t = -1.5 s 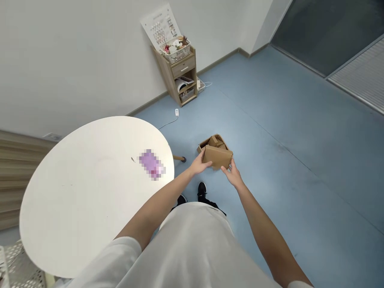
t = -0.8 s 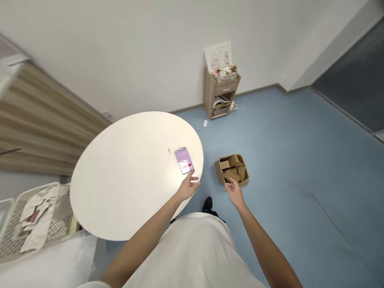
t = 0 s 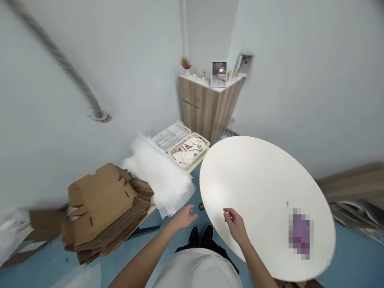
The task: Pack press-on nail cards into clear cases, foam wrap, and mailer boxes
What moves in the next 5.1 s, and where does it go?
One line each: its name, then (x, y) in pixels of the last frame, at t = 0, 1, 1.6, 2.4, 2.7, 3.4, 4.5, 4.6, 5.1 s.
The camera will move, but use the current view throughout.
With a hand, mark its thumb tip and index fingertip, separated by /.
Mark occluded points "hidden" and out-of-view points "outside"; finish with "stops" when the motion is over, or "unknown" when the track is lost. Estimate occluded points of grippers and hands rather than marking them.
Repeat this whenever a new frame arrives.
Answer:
press-on nail card: hidden hidden (190, 157) (194, 154) (230, 182) (267, 224) (259, 221) (260, 220) (261, 211)
left hand: (199, 216)/(195, 207) (186, 169)/(185, 165) (187, 162)/(187, 162) (188, 153)/(188, 153) (228, 190)/(229, 180) (264, 220)/(267, 224) (252, 226)/(255, 207) (255, 228)/(259, 207) (257, 217)/(255, 199)
right hand: (227, 213)/(224, 211) (198, 171)/(197, 169) (194, 160)/(192, 160) (199, 152)/(200, 156) (231, 186)/(230, 184) (284, 233)/(283, 224) (272, 223)/(269, 219) (274, 222)/(270, 218) (266, 224)/(270, 208)

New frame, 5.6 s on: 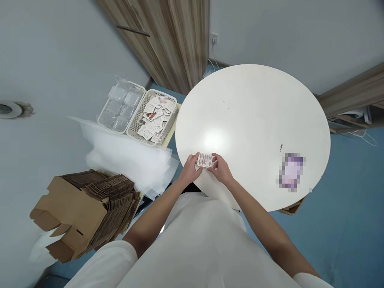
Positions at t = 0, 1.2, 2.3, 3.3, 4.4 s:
press-on nail card: (205, 160) (192, 152) (192, 145) stops
left hand: (201, 168)/(200, 152) (189, 166)/(188, 148) (186, 172)/(186, 159) (144, 182)/(145, 170) (114, 133)/(112, 125)
right hand: (209, 169)/(211, 155) (188, 166)/(197, 151) (192, 174)/(197, 160) (162, 173)/(161, 162) (125, 128)/(127, 122)

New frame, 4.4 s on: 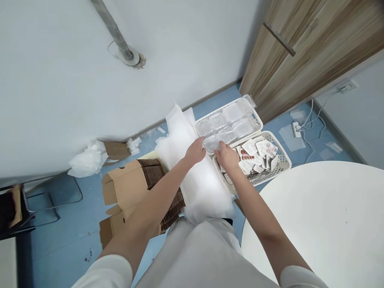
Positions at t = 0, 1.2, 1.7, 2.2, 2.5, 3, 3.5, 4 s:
clear plastic case: (212, 144) (239, 275) outside outside outside outside outside outside
left hand: (204, 149)/(205, 138) (230, 267)/(232, 242) outside outside outside outside outside outside
right hand: (216, 151)/(220, 144) outside/(241, 276) outside outside outside outside outside outside

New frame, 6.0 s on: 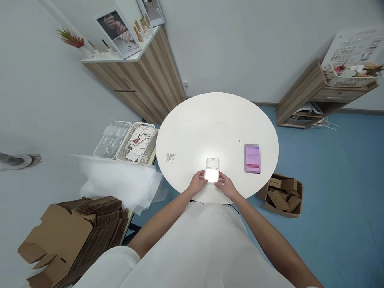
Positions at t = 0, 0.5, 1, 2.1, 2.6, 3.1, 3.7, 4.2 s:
press-on nail card: (170, 157) (170, 157) (170, 157) (171, 158) (170, 158) (186, 167) (211, 170) (211, 170)
left hand: (207, 181)/(205, 173) (205, 180)/(206, 169) (198, 180)/(198, 173) (168, 163)/(170, 153) (167, 164)/(169, 154) (182, 173)/(186, 160) (207, 178)/(208, 166) (207, 177)/(208, 164)
right hand: (216, 184)/(216, 173) (214, 180)/(215, 172) (214, 181)/(219, 168) (176, 164)/(178, 154) (175, 164)/(177, 155) (191, 175)/(194, 163) (216, 178)/(217, 166) (217, 177)/(216, 166)

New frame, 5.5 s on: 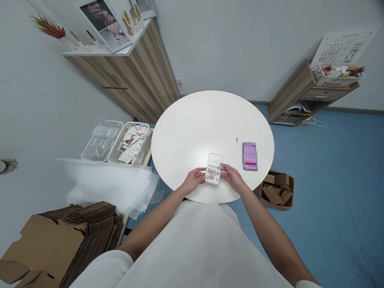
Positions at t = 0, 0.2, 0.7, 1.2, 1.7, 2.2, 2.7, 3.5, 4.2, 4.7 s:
press-on nail card: (212, 174) (214, 176) (215, 174) (217, 176) (217, 176) (211, 173) (182, 164) (161, 148) stops
clear plastic case: (214, 170) (215, 171) (215, 174) (217, 176) (217, 176) (211, 173) (181, 164) (161, 148) stops
left hand: (207, 177)/(207, 170) (208, 179)/(208, 172) (209, 178)/(208, 171) (210, 179)/(211, 176) (213, 182)/(211, 182) (205, 179)/(203, 171) (176, 171)/(176, 163) (159, 155)/(157, 147) (156, 184)/(152, 172) (143, 204)/(141, 197)
right hand: (225, 166)/(220, 164) (224, 166)/(221, 163) (226, 174)/(223, 167) (224, 181)/(225, 172) (222, 181)/(224, 172) (216, 177)/(219, 170) (184, 169)/(189, 161) (160, 153)/(162, 150) (160, 170)/(166, 159) (138, 179)/(137, 178)

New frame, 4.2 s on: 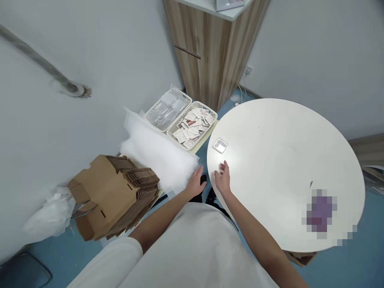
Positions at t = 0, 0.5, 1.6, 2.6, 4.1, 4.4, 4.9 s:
white foam wrap sheet: (161, 154) (161, 154) (157, 151) (192, 156) (255, 174) stops
left hand: (205, 182)/(204, 167) (186, 193)/(184, 184) (173, 189)/(171, 177) (183, 171)/(189, 166) (244, 197)/(246, 179) (242, 198)/(249, 179) (237, 188)/(241, 170)
right hand: (216, 171)/(223, 161) (190, 167)/(188, 165) (171, 156)/(172, 153) (220, 167)/(217, 162) (255, 205)/(265, 193) (253, 208)/(265, 198) (250, 202)/(263, 193)

